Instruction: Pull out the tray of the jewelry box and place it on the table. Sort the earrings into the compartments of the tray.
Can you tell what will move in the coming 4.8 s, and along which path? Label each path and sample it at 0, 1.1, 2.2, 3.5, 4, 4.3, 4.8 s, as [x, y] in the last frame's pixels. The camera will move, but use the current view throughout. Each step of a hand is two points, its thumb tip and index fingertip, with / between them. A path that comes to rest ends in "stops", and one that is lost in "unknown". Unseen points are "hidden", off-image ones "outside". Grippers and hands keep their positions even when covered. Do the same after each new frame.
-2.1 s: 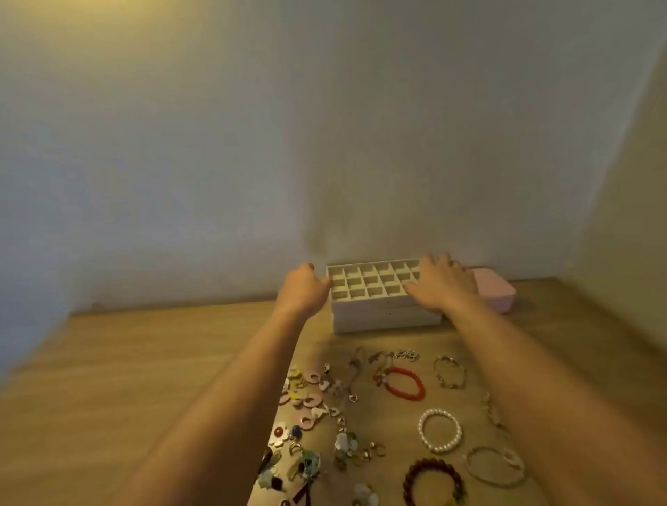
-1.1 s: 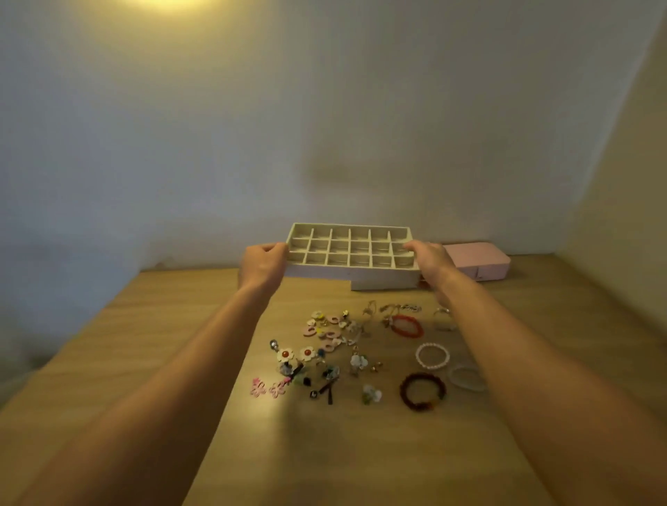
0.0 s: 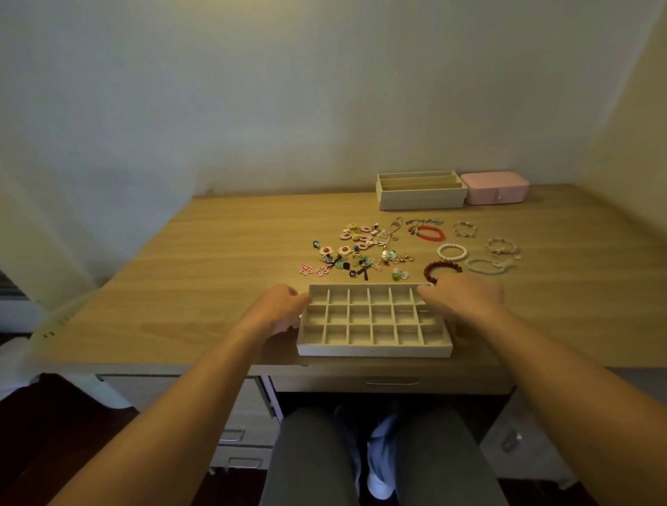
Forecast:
white compartment tray: [375, 319] [394, 315] stops
green and white flower earring: [399, 274] [392, 274] [363, 238] [334, 281] [334, 287] [334, 291] [338, 292]
left hand: [308, 295]/[303, 314] [383, 278]/[373, 280] [372, 242]/[365, 233] [333, 283]/[330, 278] [317, 283]/[330, 279] stops
right hand: [427, 280]/[440, 293] [386, 277]/[386, 271] [366, 235]/[359, 234] [334, 277]/[330, 278] [336, 280]/[332, 282] [334, 282]/[330, 285] [326, 282]/[326, 284]

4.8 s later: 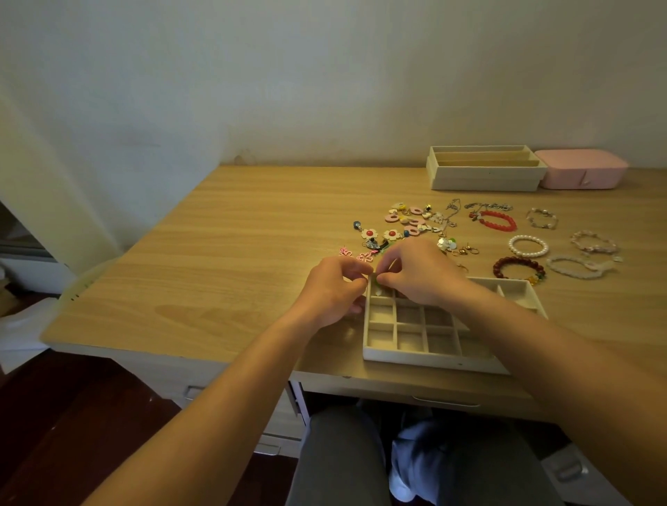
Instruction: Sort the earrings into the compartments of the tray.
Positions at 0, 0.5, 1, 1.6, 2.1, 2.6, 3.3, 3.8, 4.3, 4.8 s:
green and white flower earring: [446, 244] [446, 244] [446, 244] [446, 244] [446, 244] [442, 244] [431, 210] [419, 229] [407, 248] [402, 281]
left hand: [363, 279]/[372, 268] [361, 279]/[373, 270] [361, 283]/[386, 280] [381, 271]/[381, 262] [388, 244]/[393, 241] [412, 226]/[418, 225] [435, 221]/[430, 212] [418, 224]/[425, 223] [415, 256]/[410, 245] [399, 285]/[405, 280]
right hand: [372, 274]/[372, 276] [397, 264]/[382, 273] [392, 260]/[377, 260] [486, 218]/[471, 219] [456, 235]/[428, 227] [445, 239]/[442, 237] [433, 215]/[433, 208] [425, 222]/[420, 215] [412, 245]/[409, 238] [404, 278]/[402, 276]

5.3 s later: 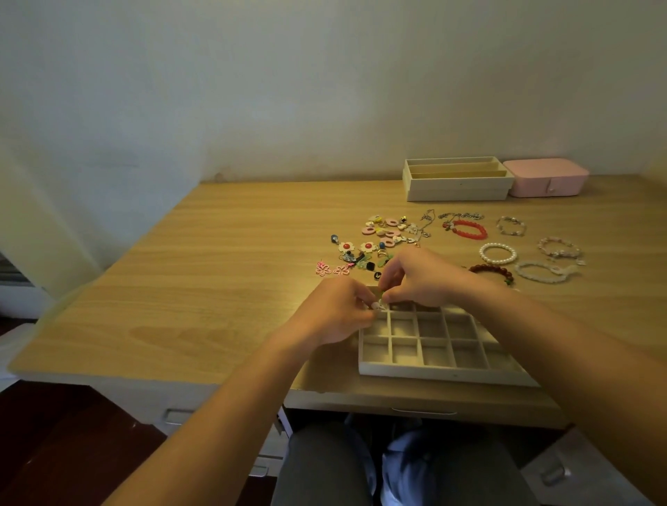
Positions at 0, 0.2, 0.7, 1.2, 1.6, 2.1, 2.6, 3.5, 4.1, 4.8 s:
round black butterfly earring: [377, 275] [377, 275] [377, 275] [377, 275] [377, 275] [377, 275] [377, 275] [376, 255] [386, 254] [397, 301]
left hand: [373, 309]/[378, 301] [369, 303]/[379, 293] [371, 300]/[381, 306] [350, 289]/[370, 290] [352, 291]/[378, 294] [351, 278]/[369, 280] [368, 266]/[379, 263] [376, 255]/[378, 251] [384, 255]/[383, 244] [372, 282]/[377, 278]
right hand: [378, 295]/[375, 290] [377, 295]/[374, 292] [377, 292]/[374, 295] [376, 287]/[379, 289] [402, 281]/[376, 292] [399, 269]/[378, 276] [408, 255]/[388, 256] [379, 249]/[377, 245] [388, 257]/[383, 252] [396, 294]/[390, 297]

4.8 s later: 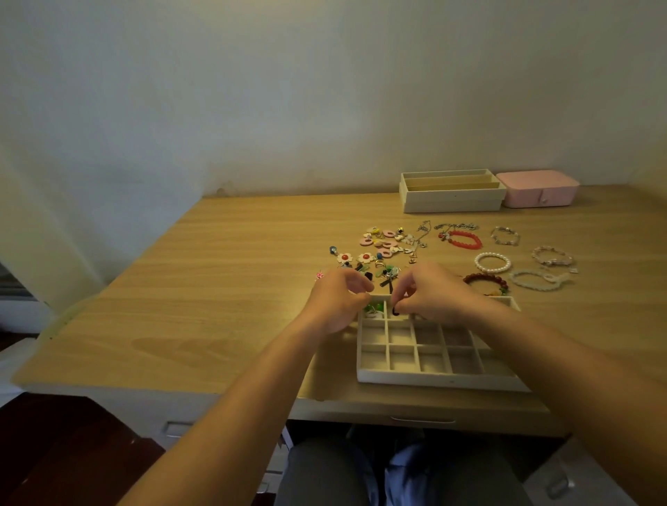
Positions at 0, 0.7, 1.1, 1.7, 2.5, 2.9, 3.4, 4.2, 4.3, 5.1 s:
black square earring: [369, 275] [369, 275] hidden hidden hidden [372, 272] [357, 247] [341, 269] [338, 268] [366, 241]
left hand: [370, 292]/[374, 288] [366, 286]/[378, 290] [377, 295]/[396, 300] [368, 291]/[384, 289] [376, 271]/[377, 268] [368, 272]/[376, 270] [352, 243]/[358, 243] [338, 269]/[341, 263] [337, 267]/[339, 258] [362, 240]/[365, 240]
right hand: [393, 304]/[388, 307] [392, 298]/[386, 302] [398, 298]/[389, 304] [394, 295]/[386, 299] [395, 269]/[386, 269] [405, 270]/[398, 270] [399, 267]/[393, 268] [356, 260]/[354, 261] [358, 257]/[356, 260] [369, 238]/[367, 247]

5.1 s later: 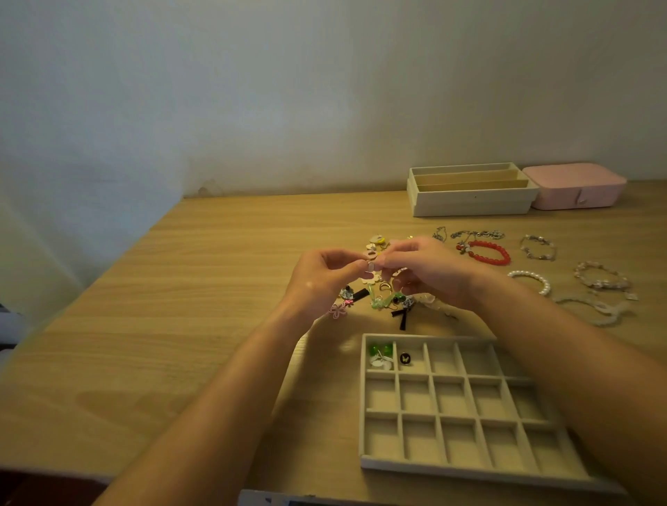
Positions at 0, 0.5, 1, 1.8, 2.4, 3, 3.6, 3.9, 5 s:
black square earring: [370, 264] [371, 266] [373, 271] [388, 289] hidden hidden hidden hidden [372, 279]
black ribbon bow earring: [403, 311] [403, 311] [403, 311] [403, 311] [403, 311] [403, 311] [403, 315] [388, 305] [379, 312]
left hand: [365, 264]/[369, 263] [373, 274]/[371, 265] [372, 275]/[372, 268] [384, 282]/[393, 279] [397, 273]/[400, 271] [437, 280]/[444, 278] [416, 312]/[414, 299] [383, 292]/[398, 284] [369, 272]/[378, 268]
right hand: [374, 261]/[371, 271] [373, 265]/[369, 259] [389, 263]/[386, 250] [446, 266]/[441, 260] [460, 288]/[454, 285] [468, 288]/[460, 280] [460, 290]/[454, 285] [448, 295]/[443, 289] [447, 263]/[432, 265]

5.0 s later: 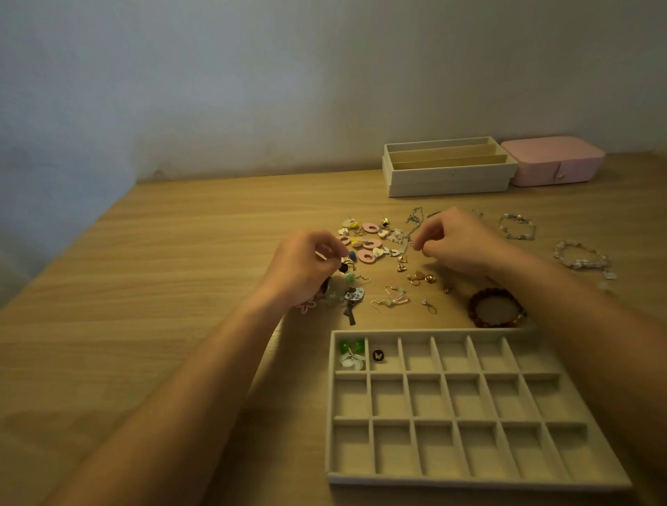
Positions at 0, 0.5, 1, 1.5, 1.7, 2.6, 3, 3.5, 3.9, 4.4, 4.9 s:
black ribbon bow earring: [351, 303] [351, 303] [366, 294] [381, 270] [383, 282] stops
pink openwork flower earring: [282, 302] [282, 302] [289, 306] [294, 309] [297, 309] stops
thin silver chain necklace: [412, 226] [412, 226] [412, 226] [412, 226] [412, 226] [412, 226] [412, 226] [412, 226] [408, 237] [418, 237] [416, 242]
left hand: [339, 260]/[349, 255] [326, 269]/[328, 261] [321, 291]/[321, 286] [306, 304]/[296, 286] [300, 311]/[293, 305] [288, 267]/[288, 264] [322, 256]/[326, 251] [364, 221]/[363, 213] [350, 229]/[354, 225] [348, 237]/[349, 226] [388, 254]/[385, 237]
right hand: [423, 246]/[408, 250] [371, 255]/[366, 252] [356, 274]/[353, 276] [377, 253]/[367, 254] [375, 262]/[368, 263] [349, 258]/[344, 263] [391, 228]/[377, 207] [401, 218]/[377, 205] [403, 236]/[392, 230] [435, 223]/[423, 216] [428, 256]/[417, 249]

